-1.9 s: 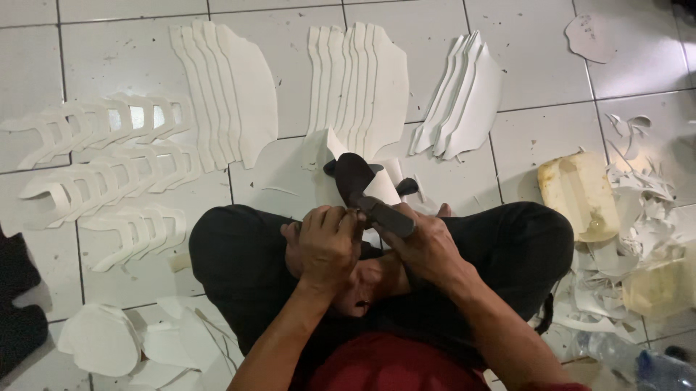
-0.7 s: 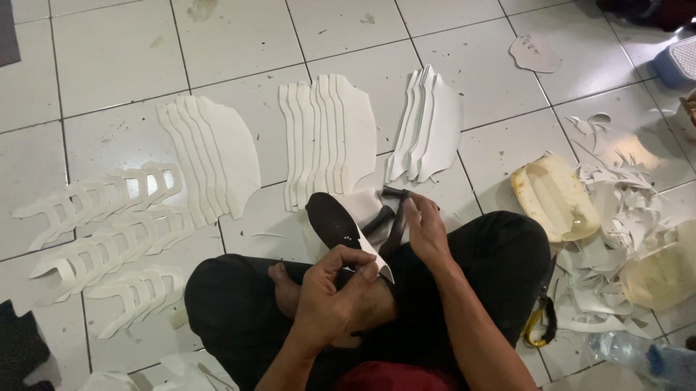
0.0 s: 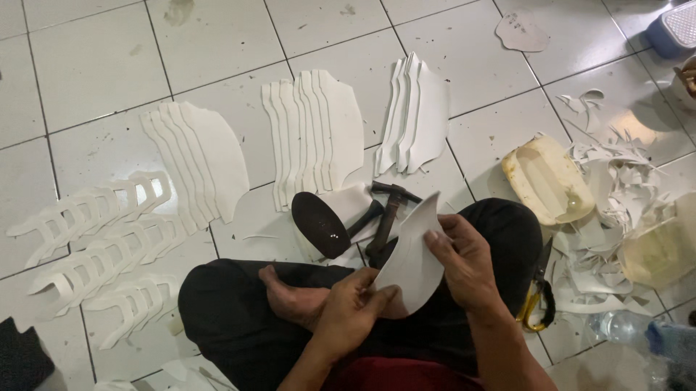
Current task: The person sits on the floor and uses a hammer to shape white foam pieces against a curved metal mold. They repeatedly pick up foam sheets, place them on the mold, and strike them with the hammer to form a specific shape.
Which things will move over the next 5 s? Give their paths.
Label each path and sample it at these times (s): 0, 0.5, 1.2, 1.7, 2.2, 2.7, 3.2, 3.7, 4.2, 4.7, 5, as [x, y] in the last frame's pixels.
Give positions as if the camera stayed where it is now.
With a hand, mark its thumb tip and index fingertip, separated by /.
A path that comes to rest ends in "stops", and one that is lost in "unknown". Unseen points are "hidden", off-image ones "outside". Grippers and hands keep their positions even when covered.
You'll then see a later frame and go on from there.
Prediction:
hammer: [389, 212] [389, 212] [389, 212] [383, 201] [382, 183] [382, 185] [382, 183] [384, 186] [386, 185] [393, 170] [398, 182]
white foam sheet: [413, 261] [428, 238] [429, 106] stops
white foam sheet: [273, 147] [273, 147] [273, 147] [273, 147] [273, 147] [273, 147] [273, 147] [272, 144] [244, 137] [269, 187] [327, 267]
left hand: [394, 288]/[391, 290] [399, 285]/[394, 285] [290, 242]/[297, 245] [222, 191]/[211, 191] [230, 190]/[207, 184] [249, 178]/[239, 172] [286, 182]/[276, 175] [279, 166]/[279, 171] [235, 143]/[236, 147] [228, 185]/[207, 159] [305, 303]/[308, 287]
right hand: [429, 234]/[427, 228] [438, 226]/[445, 205] [408, 190]/[414, 190] [379, 210]/[398, 215] [370, 200]/[391, 189] [375, 201]/[392, 189] [370, 198]/[390, 187] [376, 198]/[395, 188] [377, 199]/[394, 186] [387, 182]/[395, 173] [386, 193]/[388, 198]

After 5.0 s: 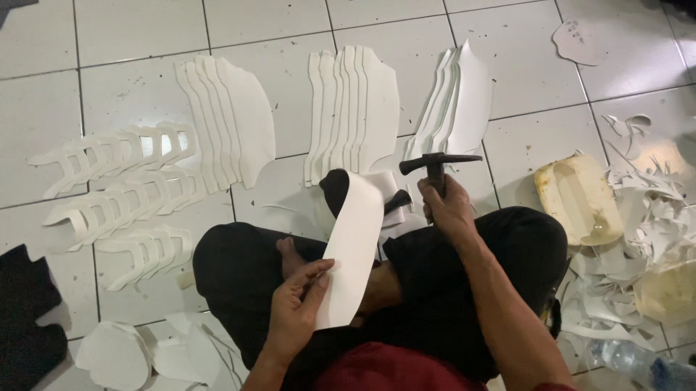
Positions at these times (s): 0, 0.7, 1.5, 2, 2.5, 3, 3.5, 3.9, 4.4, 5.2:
hammer: [436, 175] [400, 204] [409, 213] [379, 219] [381, 215] [376, 212] stops
white foam sheet: [352, 248] [350, 259] [355, 263] [347, 274] [344, 277] [343, 280] [343, 281] [340, 280] [341, 280] [348, 280]
left hand: [326, 279]/[331, 264] [322, 285]/[322, 270] [354, 204]/[353, 204] [342, 215]/[344, 202] [344, 211]/[346, 202] [340, 213]/[350, 202] [338, 214]/[350, 203] [346, 210]/[343, 210] [341, 214]/[340, 210] [346, 207]/[346, 204]
right hand: [422, 183]/[423, 189] [371, 228]/[388, 218] [392, 222]/[405, 241] [372, 232]/[377, 205] [375, 225]/[380, 203] [378, 226]/[376, 193] [381, 223]/[376, 193] [380, 227]/[373, 195] [377, 234]/[372, 200] [380, 227]/[373, 200]

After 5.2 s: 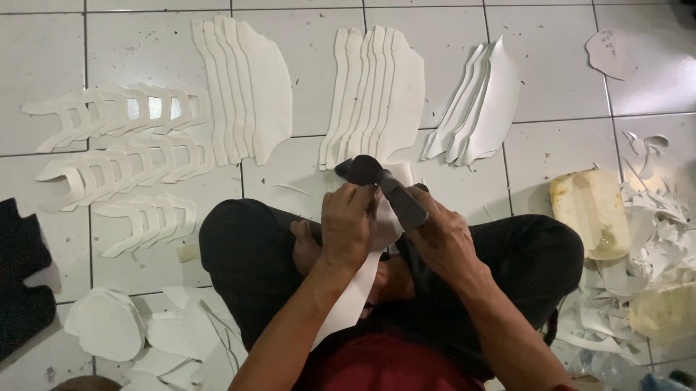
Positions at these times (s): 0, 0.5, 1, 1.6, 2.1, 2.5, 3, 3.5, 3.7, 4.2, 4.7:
hammer: [405, 206] [401, 207] [408, 216] [409, 219] [401, 214] [396, 220] [398, 218] [398, 223] [406, 227] [397, 222] [389, 229]
left hand: [375, 196]/[375, 194] [373, 201]/[371, 199] [371, 203]/[368, 204] [369, 209]/[368, 208] [366, 212]/[360, 201] [371, 211]/[364, 205] [366, 214]/[357, 203] [367, 214]/[361, 210] [365, 215]/[361, 210] [362, 214]/[360, 211] [364, 213]/[358, 220]
right hand: [406, 221]/[403, 192] [405, 226]/[400, 193] [398, 219]/[406, 191] [396, 224]/[402, 201] [392, 221]/[397, 201] [394, 233]/[394, 209] [396, 231]/[396, 206] [395, 231]/[392, 211] [395, 235]/[398, 211] [394, 233]/[396, 211] [400, 249]/[392, 217]

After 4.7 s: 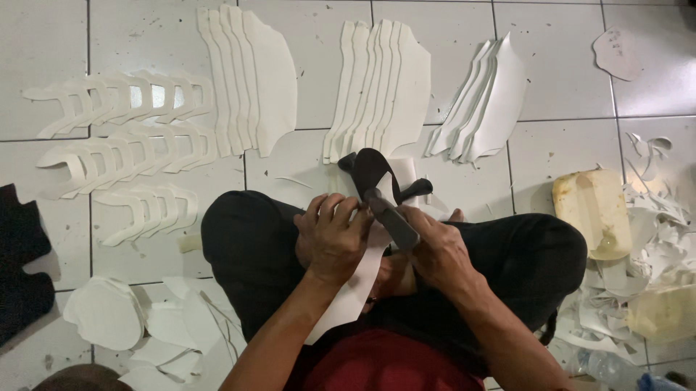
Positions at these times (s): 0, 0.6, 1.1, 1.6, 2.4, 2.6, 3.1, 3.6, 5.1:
hammer: [394, 223] [403, 218] [454, 213] [604, 105] [416, 201] [421, 198] [425, 198] [427, 198] [417, 197]
white foam sheet: [365, 268] [372, 265] [397, 248] [478, 149] [393, 189] [393, 190] [395, 191] [393, 190] [389, 189]
left hand: [371, 206]/[364, 213] [374, 216]/[363, 205] [403, 229]/[400, 225] [397, 215]/[396, 208] [381, 189]/[377, 181] [382, 190]/[380, 185] [381, 187]/[380, 181] [382, 190]/[378, 182] [374, 191]/[381, 184]
right hand: [404, 243]/[397, 212] [391, 232]/[400, 215] [412, 232]/[433, 220] [569, 94]/[579, 96] [407, 214]/[414, 191] [411, 211]/[417, 193] [408, 209]/[420, 213] [409, 209]/[425, 223] [406, 208]/[415, 180]

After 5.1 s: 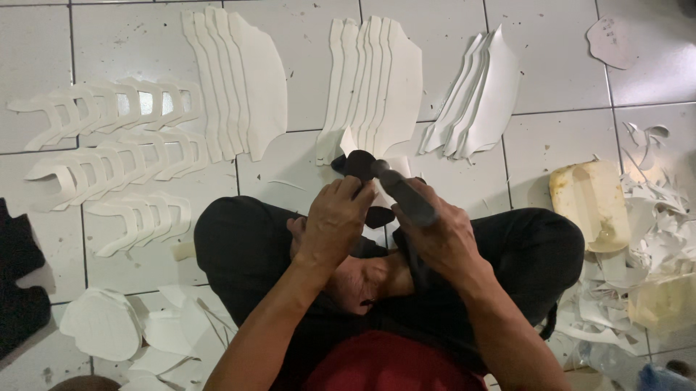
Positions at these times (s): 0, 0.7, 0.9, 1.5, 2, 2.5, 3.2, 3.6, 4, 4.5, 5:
left hand: [365, 194]/[372, 187] [369, 190]/[370, 190] [374, 192]/[376, 187] [374, 194]/[371, 192] [378, 185]/[373, 186] [377, 190]/[368, 195] [373, 192]/[370, 195] [377, 189]/[375, 188] [378, 195]/[369, 198] [375, 192]/[368, 201] [372, 200]/[366, 199]
right hand: [397, 211]/[406, 183] [397, 207]/[409, 184] [397, 207]/[408, 188] [394, 213]/[400, 189] [397, 205]/[408, 187] [401, 211]/[407, 196] [397, 210]/[408, 193] [396, 208]/[408, 200] [402, 205]/[414, 197] [398, 206]/[409, 195] [391, 208]/[403, 198]

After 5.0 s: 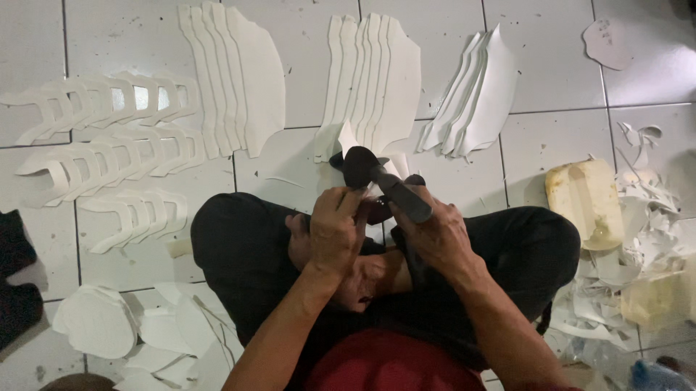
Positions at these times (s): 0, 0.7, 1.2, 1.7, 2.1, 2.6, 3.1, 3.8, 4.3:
hammer: [403, 199] [401, 204] [392, 215] [395, 222] [386, 220] [484, 168] [454, 182] [448, 190] [448, 190]
white foam sheet: [377, 188] [387, 174] [386, 183] [385, 185] [392, 184] [391, 182] [421, 204] [453, 259] [476, 264]
left hand: [372, 197]/[366, 195] [368, 197]/[363, 199] [365, 200]/[356, 205] [364, 204]/[358, 206] [365, 206]/[363, 206] [374, 197]/[370, 195] [430, 223]/[428, 213] [476, 282]/[471, 244] [454, 262]/[450, 233]
right hand: [391, 205]/[403, 196] [385, 210]/[396, 197] [388, 229]/[393, 210] [393, 227]/[394, 212] [384, 242]/[389, 216] [473, 168]/[466, 174] [445, 177]/[439, 187] [449, 271]/[445, 266] [493, 233]/[484, 226]

